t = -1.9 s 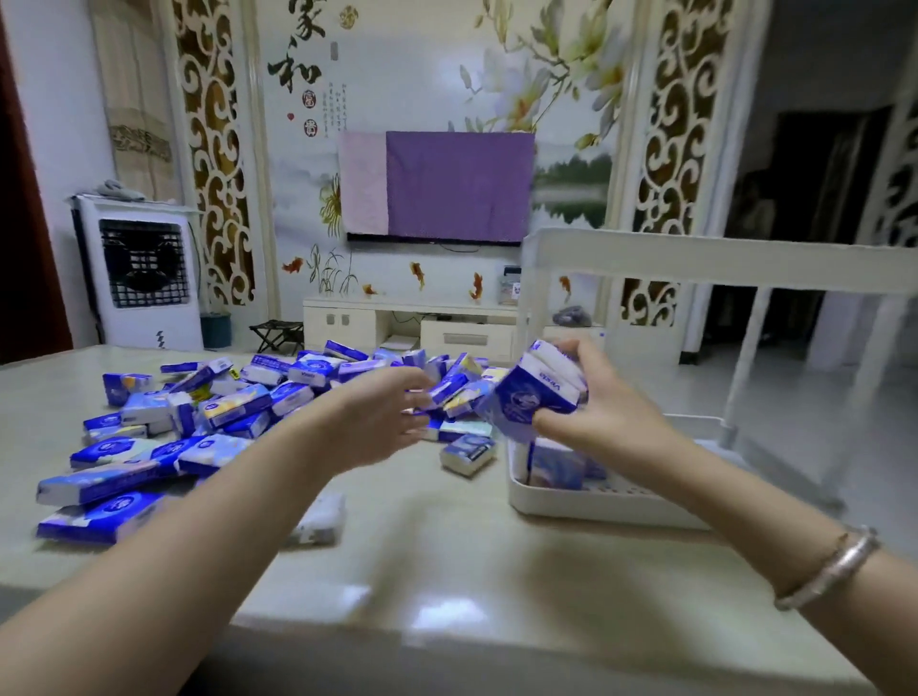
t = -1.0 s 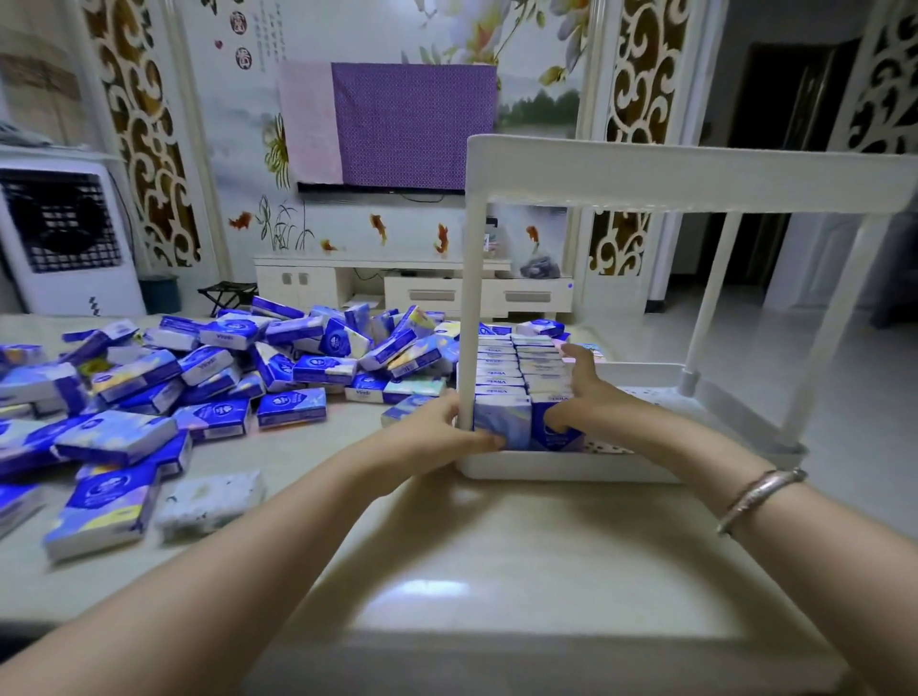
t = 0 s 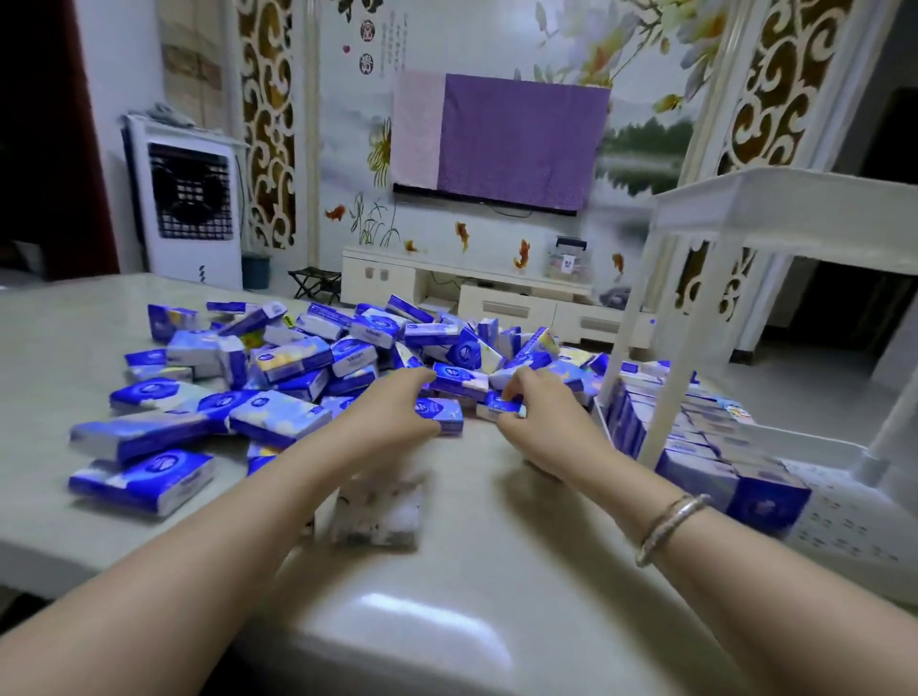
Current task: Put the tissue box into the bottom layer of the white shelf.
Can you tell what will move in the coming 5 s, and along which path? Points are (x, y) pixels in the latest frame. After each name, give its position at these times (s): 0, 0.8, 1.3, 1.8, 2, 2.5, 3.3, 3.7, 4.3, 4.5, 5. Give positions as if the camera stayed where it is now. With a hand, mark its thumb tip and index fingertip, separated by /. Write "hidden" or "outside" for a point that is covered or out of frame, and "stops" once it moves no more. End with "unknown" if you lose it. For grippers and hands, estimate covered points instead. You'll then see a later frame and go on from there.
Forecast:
bunch of blue tissue packs: (438, 415) (427, 381) (436, 382) (438, 402) (426, 400) (412, 395) (466, 378) (560, 345) (830, 352) (908, 420) (744, 432)
left hand: (432, 416)/(435, 365) (438, 348)/(415, 338) (433, 346)/(428, 341) (471, 397)/(443, 384) (456, 386)/(428, 381) (423, 384)/(411, 387) (457, 351)/(488, 362) (531, 268)/(552, 295) (788, 356)/(778, 277) (771, 413)/(778, 362) (704, 412)/(681, 399)
right hand: (506, 409)/(504, 396) (472, 360)/(480, 345) (502, 378)/(485, 353) (528, 396)/(530, 359) (500, 372)/(514, 346) (435, 438)/(446, 397) (463, 356)/(480, 354) (580, 273)/(581, 331) (833, 350)/(819, 345) (903, 417)/(880, 387) (739, 452)/(729, 428)

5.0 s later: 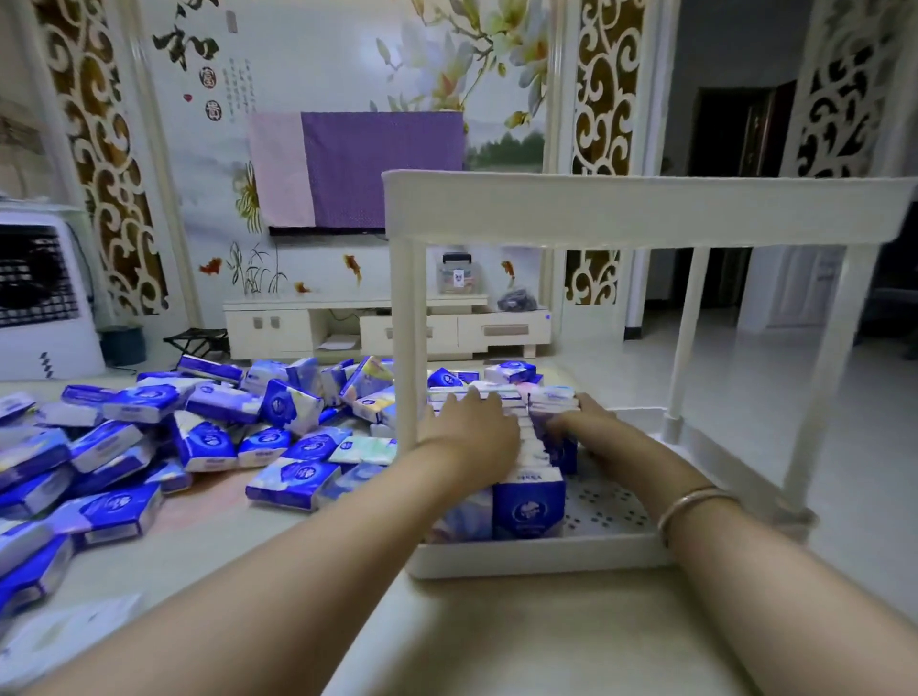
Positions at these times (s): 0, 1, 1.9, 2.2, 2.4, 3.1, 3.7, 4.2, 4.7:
bunch of blue tissue packs: outside outside outside outside outside outside (6, 491) (71, 449) (399, 362)
left hand: (497, 416)/(487, 406) (506, 408)/(523, 391) (10, 519)/outside (29, 557)/outside (19, 529)/(0, 483) outside (37, 433)/(64, 445) (89, 387)/(172, 409) (340, 324)/(410, 383)
right hand: (551, 445)/(550, 420) (604, 430)/(574, 404) (187, 505)/(163, 490) (83, 547)/(80, 503) (100, 542)/(97, 501) outside (224, 499)/(250, 468) (79, 508)/(111, 421) (424, 424)/(462, 338)

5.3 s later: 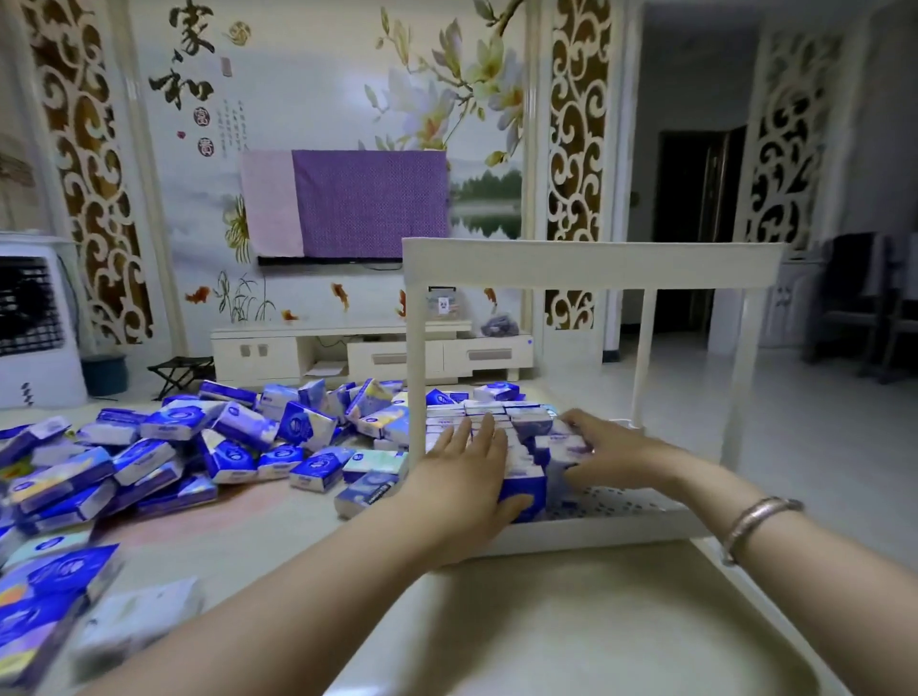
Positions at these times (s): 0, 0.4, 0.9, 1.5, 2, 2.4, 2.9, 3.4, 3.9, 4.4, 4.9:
bunch of blue tissue packs: (564, 459) (534, 455) (536, 447) stops
bunch of blue tissue packs: outside outside outside outside outside outside outside outside (122, 489) (372, 412) (583, 454)
left hand: (525, 488)/(503, 415) (519, 485)/(503, 427) (523, 489)/(501, 429) (284, 473)/(303, 476) (8, 595)/(36, 564) outside outside (64, 636)/(45, 574) (195, 511)/(159, 411) (420, 475)/(373, 327) (511, 475)/(511, 418)
right hand: (557, 477)/(549, 429) (536, 491)/(534, 452) (592, 479)/(584, 443) (410, 473)/(383, 446) (111, 555)/(105, 536) (57, 583)/(60, 546) (128, 513)/(130, 466) (201, 480)/(216, 455) (185, 433)/(201, 443) (369, 437)/(393, 376) (576, 450)/(568, 410)

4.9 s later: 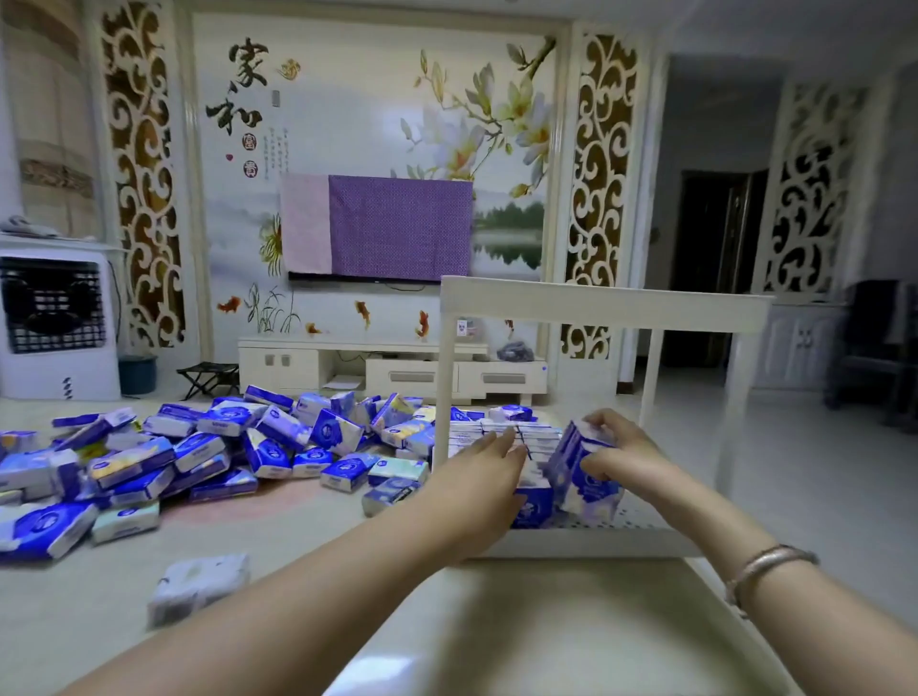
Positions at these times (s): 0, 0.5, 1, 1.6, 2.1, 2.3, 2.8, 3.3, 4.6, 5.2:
bunch of blue tissue packs: (585, 469) (562, 494) hidden hidden hidden hidden hidden hidden (572, 503) (572, 503)
bunch of blue tissue packs: hidden hidden hidden (201, 449) (208, 446) (202, 460) (215, 443) (202, 452) (503, 382) (603, 451)
left hand: (522, 484)/(524, 435) (503, 493)/(514, 443) (405, 463)/(434, 455) (190, 465)/(191, 431) (207, 449)/(202, 455) (201, 435)/(180, 460) (231, 409)/(228, 428) (230, 413)/(230, 438) (538, 417)/(506, 375) (531, 440)/(506, 426)
right hand: (581, 468)/(575, 431) (554, 491)/(548, 426) (504, 458)/(480, 451) (262, 466)/(268, 437) (259, 472)/(266, 465) (266, 444)/(284, 454) (273, 476)/(228, 419) (305, 479)/(361, 426) (472, 385)/(476, 413) (595, 459)/(600, 434)

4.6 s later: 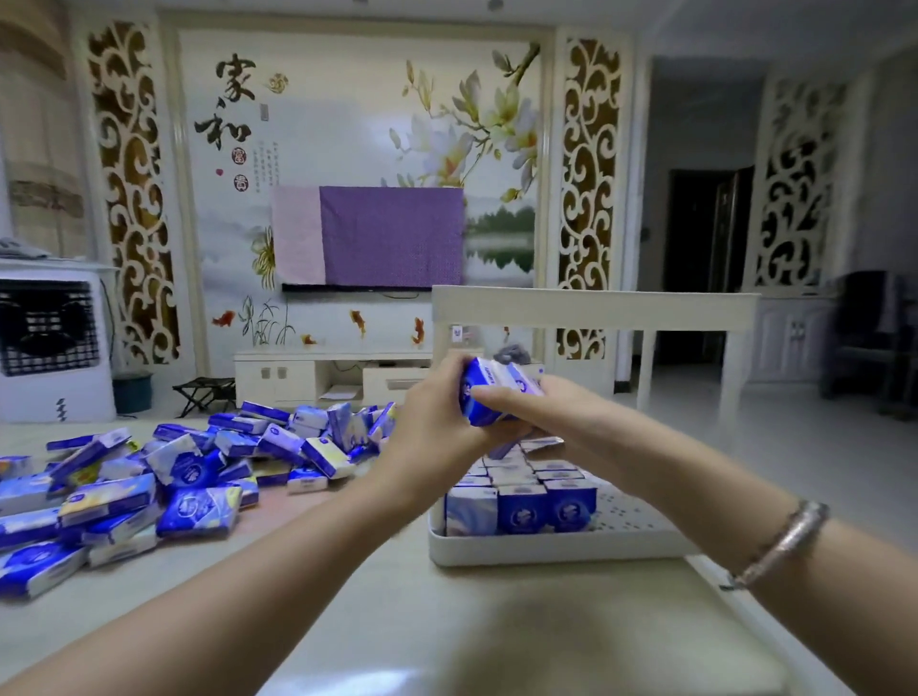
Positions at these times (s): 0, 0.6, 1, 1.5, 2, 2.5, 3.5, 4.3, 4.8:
bunch of blue tissue packs: (496, 390) (601, 454) (574, 448) (573, 450) (572, 442) stops
bunch of blue tissue packs: (199, 511) (199, 511) (199, 511) (199, 511) (199, 511) (199, 511) (150, 472) (122, 482) (140, 484)
left hand: (533, 423)/(500, 383) (529, 444)/(504, 431) (527, 445)/(507, 429) (532, 449)/(506, 436) (532, 430)/(527, 415) (366, 465)/(390, 463) (165, 467)/(143, 471) (129, 433)/(127, 449) (127, 430)/(141, 455)
right hand: (466, 394)/(472, 422) (593, 461)/(598, 436) (566, 474)/(592, 452) (554, 483)/(566, 471) (584, 466)/(593, 441) (462, 455)/(441, 458) (224, 519)/(230, 502) (170, 447)/(134, 465) (225, 505)/(243, 475)

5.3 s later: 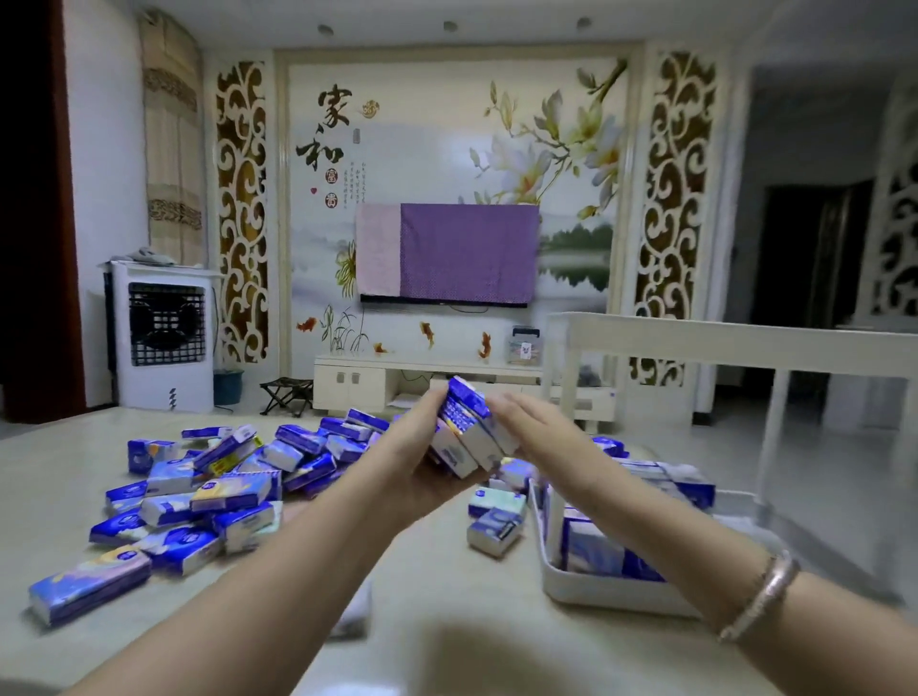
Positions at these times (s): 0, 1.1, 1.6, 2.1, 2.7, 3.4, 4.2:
bunch of blue tissue packs: (469, 428) (726, 505) stops
bunch of blue and yellow tissue packs: hidden hidden hidden (266, 494) (255, 494) (243, 493) (352, 509)
left hand: (461, 388)/(494, 416) (649, 491)/(639, 471) (649, 488)/(641, 469) (571, 485)/(613, 487) (284, 483)/(293, 455) (273, 503)/(244, 494) (354, 485)/(354, 500)
right hand: (476, 400)/(462, 415) (713, 545)/(720, 479) (706, 551)/(728, 509) (666, 495)/(642, 481) (412, 481)/(413, 450) (385, 494)/(413, 454) (392, 490)/(408, 485)

